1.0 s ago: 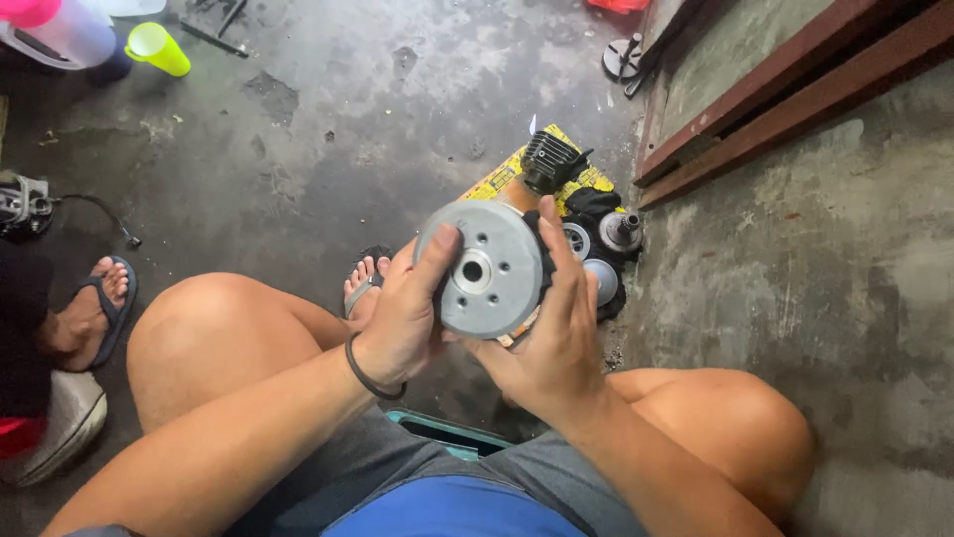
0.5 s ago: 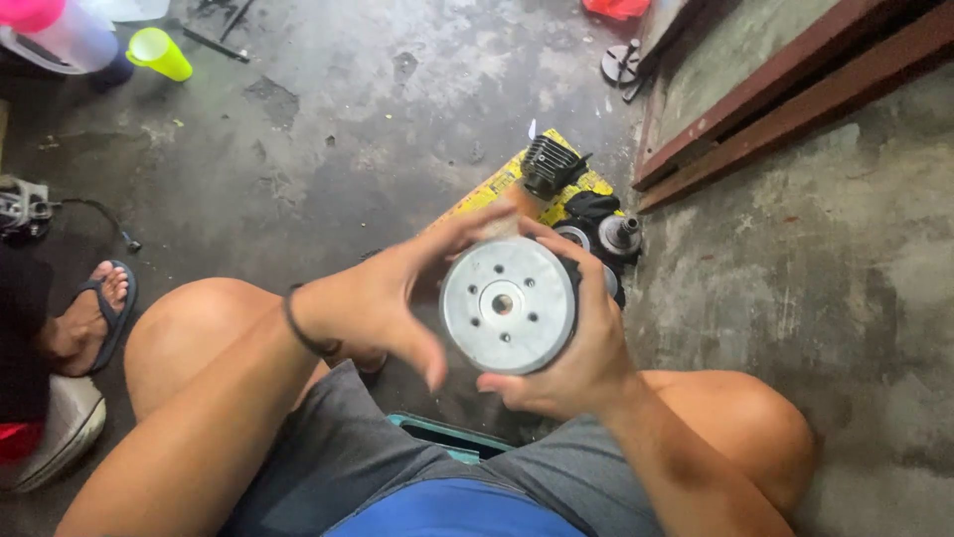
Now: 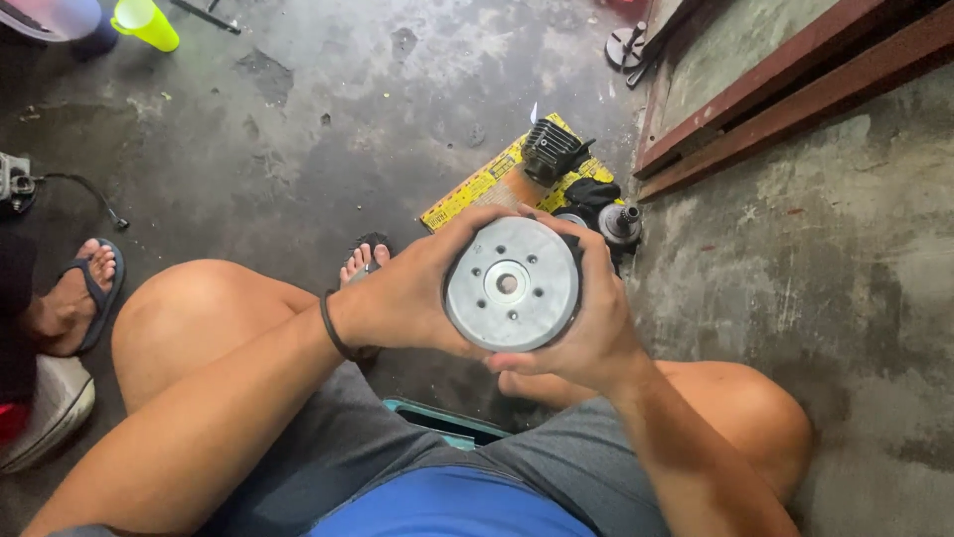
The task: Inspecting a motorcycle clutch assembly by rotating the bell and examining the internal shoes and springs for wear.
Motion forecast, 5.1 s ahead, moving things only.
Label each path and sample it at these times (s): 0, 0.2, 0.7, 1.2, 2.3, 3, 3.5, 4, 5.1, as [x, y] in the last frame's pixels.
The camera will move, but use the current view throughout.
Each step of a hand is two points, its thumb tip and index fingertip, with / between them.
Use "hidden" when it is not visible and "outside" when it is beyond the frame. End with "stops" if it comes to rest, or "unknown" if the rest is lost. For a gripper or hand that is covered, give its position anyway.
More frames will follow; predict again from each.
round silver clutch bell: [510, 283] [508, 279] [500, 251] [496, 228] [494, 275] [490, 270] [494, 260] [497, 259] [538, 284]
small black abrasive pad: [575, 257] [575, 257] [570, 254] [564, 253] [544, 240] [521, 240] [549, 235] [574, 230] [586, 291]
left hand: [502, 367]/[524, 214] [503, 360]/[517, 210] [507, 327]/[475, 180] [510, 314]/[458, 165] [526, 321]/[528, 221] [522, 303]/[510, 213] [514, 295]/[512, 215] [525, 305]/[522, 206] [524, 353]/[563, 217]
right hand: [487, 371]/[547, 219] [493, 361]/[552, 220] [499, 333]/[567, 213] [521, 289]/[569, 218] [559, 245]/[531, 248] [527, 244]/[527, 239] [484, 284]/[480, 282] [600, 224]/[586, 212] [559, 315]/[529, 235]

